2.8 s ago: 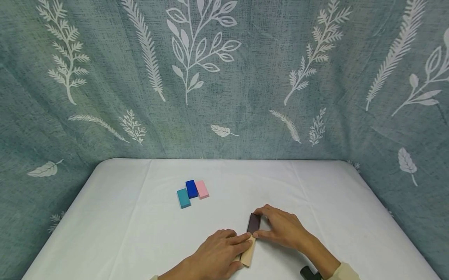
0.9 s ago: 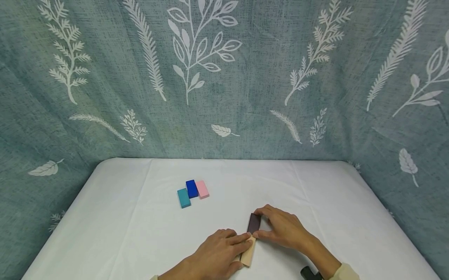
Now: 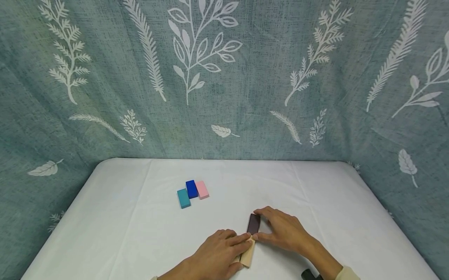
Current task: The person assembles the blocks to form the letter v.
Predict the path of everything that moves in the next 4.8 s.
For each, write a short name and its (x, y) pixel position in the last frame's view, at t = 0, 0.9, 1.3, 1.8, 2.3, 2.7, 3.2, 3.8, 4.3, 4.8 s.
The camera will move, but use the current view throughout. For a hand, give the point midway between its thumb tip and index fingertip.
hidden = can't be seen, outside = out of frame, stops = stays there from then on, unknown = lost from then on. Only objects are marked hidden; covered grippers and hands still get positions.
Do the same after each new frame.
left hand: (253, 249) (250, 245) (239, 235) (226, 227) (219, 224) (214, 218) (209, 214) (198, 201) (192, 194) (191, 193)
right hand: (257, 221) (258, 217) (253, 225) (247, 228) stops

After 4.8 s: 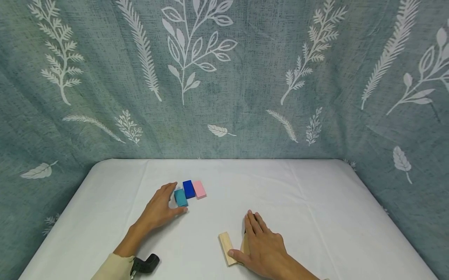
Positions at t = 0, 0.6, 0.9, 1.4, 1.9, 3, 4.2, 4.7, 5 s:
teal block: (181, 198) (181, 197) (180, 197) (180, 195) (182, 193) (197, 197) (211, 203) (214, 211) (216, 214)
pink block: (199, 189) (199, 189) (199, 189) (199, 189) (199, 189) (213, 187) (217, 186) stops
dark blue block: (189, 189) (189, 189) (189, 189) (189, 189) (189, 189) (204, 187) stops
left hand: (188, 193) (189, 193) (189, 193) (189, 193) (190, 190) (207, 194) (219, 200) (223, 208) (225, 211)

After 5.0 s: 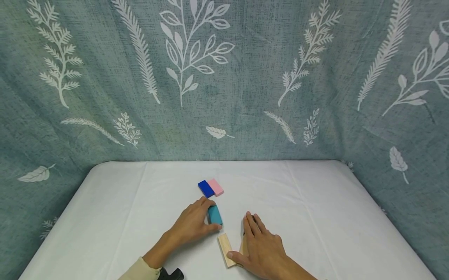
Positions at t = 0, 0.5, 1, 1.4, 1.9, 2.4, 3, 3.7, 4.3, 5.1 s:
teal block: (215, 215) (216, 220) (217, 222) (217, 223) (217, 224) (218, 224) (217, 223) (218, 224) (218, 223) (219, 227)
left hand: (224, 213) (226, 217) (226, 219) (227, 221) (227, 222) (227, 221) (227, 221) (227, 221) (227, 220) (230, 230)

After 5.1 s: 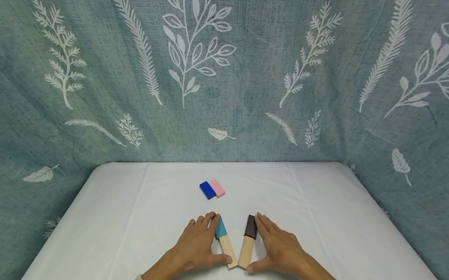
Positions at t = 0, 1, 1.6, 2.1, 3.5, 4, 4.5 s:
right hand: (255, 238) (254, 238) (254, 237) (249, 237) (251, 236) (252, 233) (252, 219)

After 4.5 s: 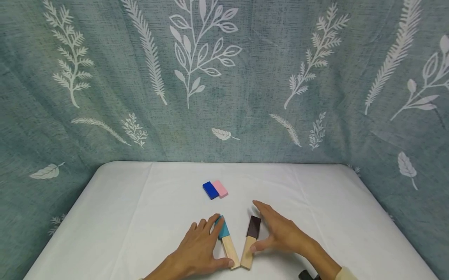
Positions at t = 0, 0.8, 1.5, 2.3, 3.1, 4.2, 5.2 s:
right hand: (256, 220) (248, 200) (240, 194) (233, 191) (227, 189) stops

